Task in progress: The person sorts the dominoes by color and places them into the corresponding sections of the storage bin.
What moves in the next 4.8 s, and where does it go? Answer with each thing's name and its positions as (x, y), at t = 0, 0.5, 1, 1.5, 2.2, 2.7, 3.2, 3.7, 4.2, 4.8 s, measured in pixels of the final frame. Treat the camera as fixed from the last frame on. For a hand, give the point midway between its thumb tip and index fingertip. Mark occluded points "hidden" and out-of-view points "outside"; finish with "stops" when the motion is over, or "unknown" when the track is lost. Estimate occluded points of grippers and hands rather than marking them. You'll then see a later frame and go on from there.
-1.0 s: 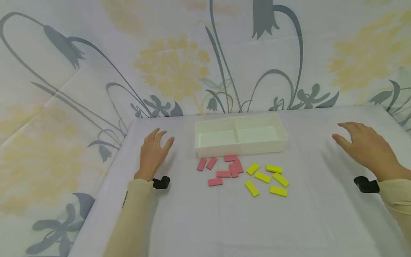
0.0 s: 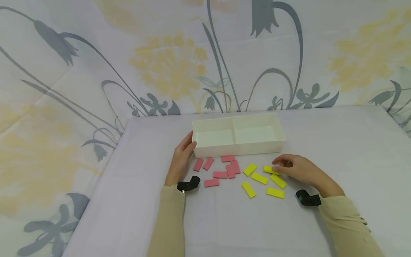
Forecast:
yellow domino: (271, 170) (273, 168) (276, 166) (279, 163) (276, 158) (277, 143) (272, 139) (271, 135) (270, 132) (275, 130)
right hand: (274, 166) (275, 170) (277, 165) (281, 159) (280, 152) (282, 139) (278, 139) (275, 138) stops

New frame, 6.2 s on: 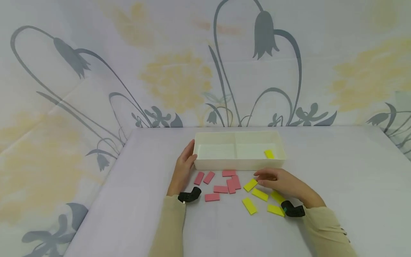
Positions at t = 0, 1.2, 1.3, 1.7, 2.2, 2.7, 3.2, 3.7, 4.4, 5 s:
yellow domino: (250, 185) (251, 184) (251, 185) (251, 183) (253, 181) (253, 177) (256, 162) (265, 145) (276, 142) (278, 146)
right hand: (258, 179) (256, 185) (257, 185) (258, 183) (258, 179) (258, 175) (263, 161) (272, 146) (283, 142) (285, 145)

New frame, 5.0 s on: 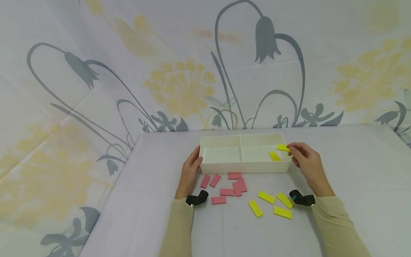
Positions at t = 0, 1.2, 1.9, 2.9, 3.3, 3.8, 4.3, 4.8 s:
right hand: (290, 147) (286, 145) (287, 146) (278, 163) (269, 176) (265, 186) (264, 195) (267, 196)

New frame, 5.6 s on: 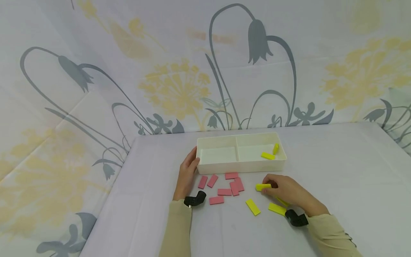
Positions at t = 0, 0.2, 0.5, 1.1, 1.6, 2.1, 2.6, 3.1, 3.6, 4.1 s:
yellow domino: (263, 187) (263, 186) (263, 184) (264, 171) (267, 159) (269, 152) (269, 152) (268, 153) (257, 156) (257, 156)
right hand: (263, 189) (263, 187) (263, 183) (264, 169) (267, 159) (270, 150) stops

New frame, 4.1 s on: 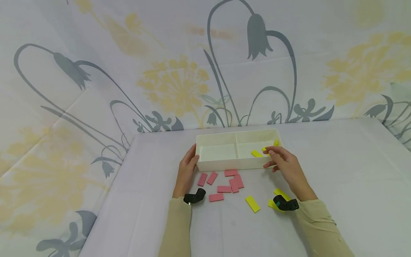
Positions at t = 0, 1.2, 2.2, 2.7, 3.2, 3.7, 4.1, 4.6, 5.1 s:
yellow domino: (281, 193) (281, 193) (281, 193) (282, 199) (277, 194) (270, 188) (267, 186) (262, 177) (261, 166)
right hand: (269, 150) (270, 168) (273, 189) (273, 189) (273, 186) (268, 181) (267, 179) (262, 169) (264, 160)

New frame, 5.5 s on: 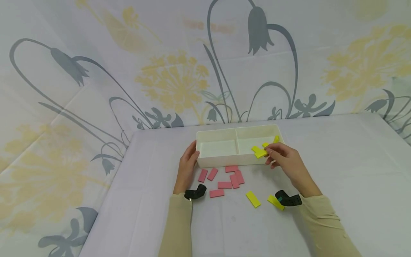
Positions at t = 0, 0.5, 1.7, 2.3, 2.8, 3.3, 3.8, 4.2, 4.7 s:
yellow domino: (261, 153) (259, 149) (258, 141) stops
right hand: (267, 149) (266, 147) (265, 148) (263, 149) (254, 159) (247, 180) (249, 189) (246, 196) (247, 197)

